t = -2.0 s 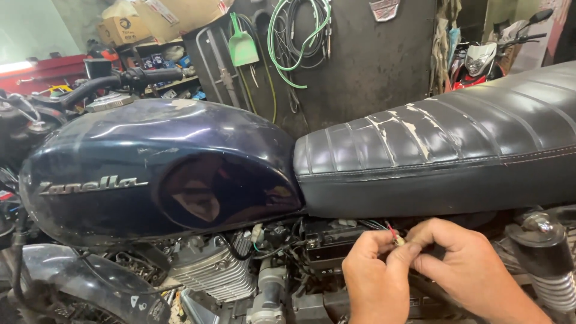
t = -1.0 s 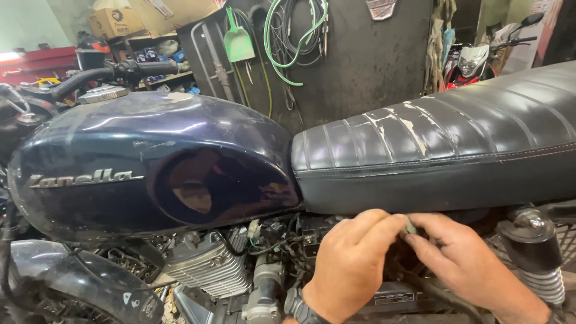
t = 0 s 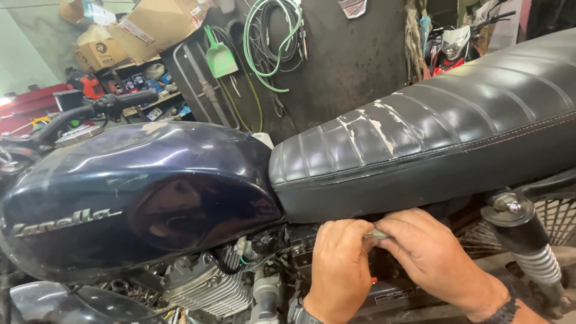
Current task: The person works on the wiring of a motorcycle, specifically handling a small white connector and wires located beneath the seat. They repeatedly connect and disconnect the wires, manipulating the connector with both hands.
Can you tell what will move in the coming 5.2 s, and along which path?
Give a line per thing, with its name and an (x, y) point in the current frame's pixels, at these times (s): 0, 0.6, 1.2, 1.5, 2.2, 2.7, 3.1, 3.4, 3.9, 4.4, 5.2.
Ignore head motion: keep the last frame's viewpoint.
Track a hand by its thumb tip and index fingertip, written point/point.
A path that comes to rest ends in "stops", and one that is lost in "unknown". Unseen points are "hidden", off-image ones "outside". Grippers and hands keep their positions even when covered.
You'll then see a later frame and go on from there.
small white plastic fuse holder connector: (378, 234) (375, 234) (378, 237) (374, 235) (377, 234) (374, 233) (379, 233) (381, 234) (381, 235) (380, 233) (367, 238)
left hand: (367, 234)/(373, 231) (359, 240)/(361, 221) (367, 248)/(361, 219) (368, 242)/(362, 223) (357, 238)/(356, 224) (354, 238)/(353, 228) (352, 235)/(356, 228) (351, 234)/(356, 229) (353, 236)/(360, 223) (348, 241)/(362, 234) (354, 246)/(361, 229)
right hand: (383, 240)/(378, 229) (386, 243)/(379, 224) (389, 244)/(375, 228) (388, 239)/(371, 231) (389, 230)/(375, 220) (387, 233)/(374, 218) (375, 247)/(365, 223) (375, 243)/(373, 240) (389, 241)/(370, 222) (383, 239)/(368, 223) (380, 245)/(371, 230)

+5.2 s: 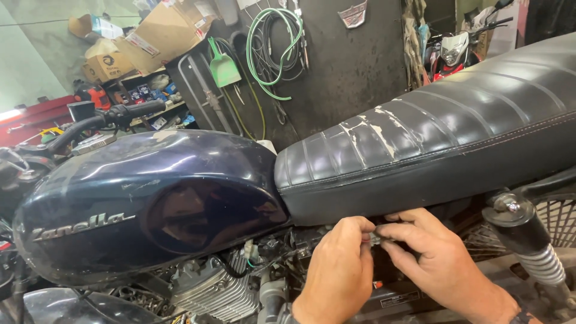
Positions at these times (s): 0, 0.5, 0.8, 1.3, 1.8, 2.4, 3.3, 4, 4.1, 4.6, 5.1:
small white plastic fuse holder connector: (375, 238) (378, 233) (382, 228) (379, 226) (376, 227) (375, 231) (381, 238) (386, 232) stops
left hand: (363, 246)/(369, 229) (365, 242)/(369, 221) (374, 231)/(379, 225) (383, 231)/(377, 237) (370, 234)/(367, 223) (372, 239)/(373, 232) (385, 248)/(377, 240) (389, 240)/(378, 230) (387, 239)/(379, 230) (385, 236)/(382, 232) (367, 232)/(372, 231)
right hand: (388, 246)/(379, 231) (389, 242)/(382, 233) (390, 239)/(385, 234) (390, 239)/(384, 238) (388, 239)/(382, 235) (387, 246)/(382, 238) (396, 251)/(387, 245) (398, 251)/(390, 242) (400, 252)/(389, 240) (401, 250)/(387, 239) (395, 248)/(392, 238)

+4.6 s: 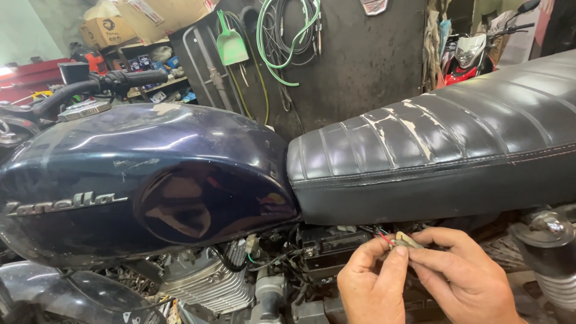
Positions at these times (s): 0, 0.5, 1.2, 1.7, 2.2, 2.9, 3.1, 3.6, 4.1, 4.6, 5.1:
small white plastic fuse holder connector: (405, 240) (402, 243) (393, 243) (392, 243) (389, 245) (389, 244) (386, 244) (388, 245) (393, 247) (403, 248) (407, 246)
red wire with glass fuse: (388, 239) (380, 236) (371, 240) (373, 241) (371, 243) (368, 241) (366, 241) (382, 249) (370, 245) (377, 244) (383, 245)
left hand: (402, 247)/(399, 241) (382, 239)/(387, 239) (376, 241)/(378, 244) (380, 243)/(380, 250) (367, 239)/(371, 245) (364, 242)/(366, 249) (364, 243)/(365, 246) (361, 242)/(362, 246) (371, 247)/(368, 249) (383, 249)/(362, 236) (387, 256)/(364, 234)
right hand: (420, 264)/(405, 250) (414, 261)/(412, 250) (406, 259)/(402, 247) (404, 258)/(402, 251) (398, 257)/(399, 249) (394, 258)/(396, 249) (395, 260)/(390, 245) (405, 266)/(414, 227) (407, 260)/(405, 240) (399, 259)/(393, 246) (398, 251)/(398, 260)

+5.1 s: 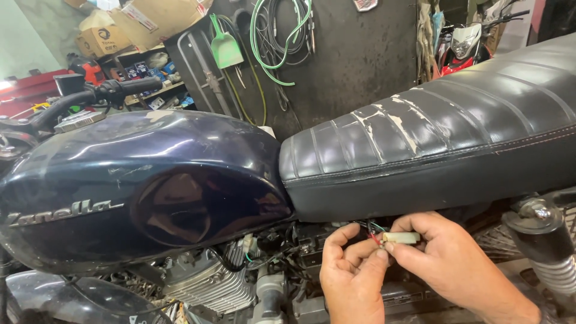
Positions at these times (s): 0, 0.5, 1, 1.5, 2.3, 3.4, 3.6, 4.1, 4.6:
small white plastic fuse holder connector: (400, 238) (398, 240) (393, 242) (387, 241) (391, 238) (382, 235) stops
left hand: (382, 249)/(359, 229) (381, 241)/(360, 232) (387, 250)/(377, 222) (384, 244)/(386, 230) (381, 251)/(376, 224) (379, 238)/(376, 231) (380, 239)/(377, 232) (381, 241)/(378, 235) (383, 249)/(377, 228)
right hand: (391, 244)/(392, 253) (396, 248)/(387, 246) (394, 266)/(386, 235) (396, 248)/(391, 229) (403, 245)/(395, 226) (405, 243)/(406, 236) (406, 243)/(407, 236) (406, 244)/(404, 236) (412, 250)/(403, 222)

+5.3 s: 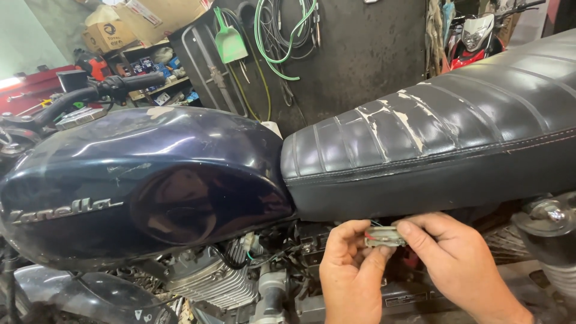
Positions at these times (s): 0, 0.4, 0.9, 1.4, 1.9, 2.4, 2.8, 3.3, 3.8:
small white plastic fuse holder connector: (384, 237) (371, 251) (350, 306) (359, 300) (367, 294) (376, 289) stops
red wire with glass fuse: (373, 238) (390, 243) (388, 239) (390, 241) (392, 246) (388, 246) (388, 243) stops
left hand: (389, 249)/(370, 226) (370, 256)/(361, 234) (347, 294)/(363, 281) (380, 236)/(389, 248) (382, 241)/(387, 258) (375, 243)/(383, 245) (376, 238)/(381, 237) (380, 241)/(383, 235) (378, 236)/(383, 234)
right hand: (404, 228)/(395, 232) (394, 267)/(402, 241) (404, 249)/(404, 241) (409, 246)/(405, 240) (409, 248)/(407, 244) (415, 251)/(398, 245) (406, 248)/(410, 257) (409, 246)/(401, 254) (408, 245)/(402, 250)

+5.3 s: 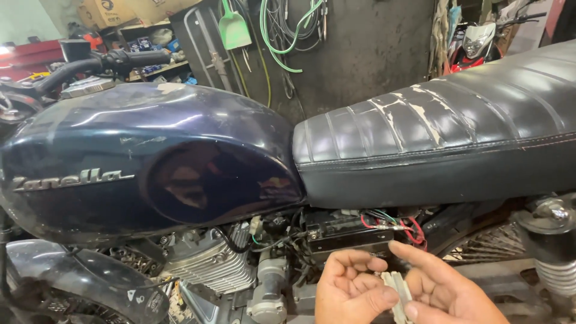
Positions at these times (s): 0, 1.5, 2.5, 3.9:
small white plastic fuse holder connector: (398, 295) (389, 238) (396, 244) (402, 244)
red wire with glass fuse: (393, 228) (379, 229) (375, 232) (401, 229)
left hand: (394, 293)/(369, 261) (374, 234)/(376, 226) (385, 235)/(367, 221) (388, 233)/(388, 229)
right hand: (406, 309)/(394, 245) (412, 242)/(395, 233) (407, 249)/(394, 238) (412, 254)/(407, 257)

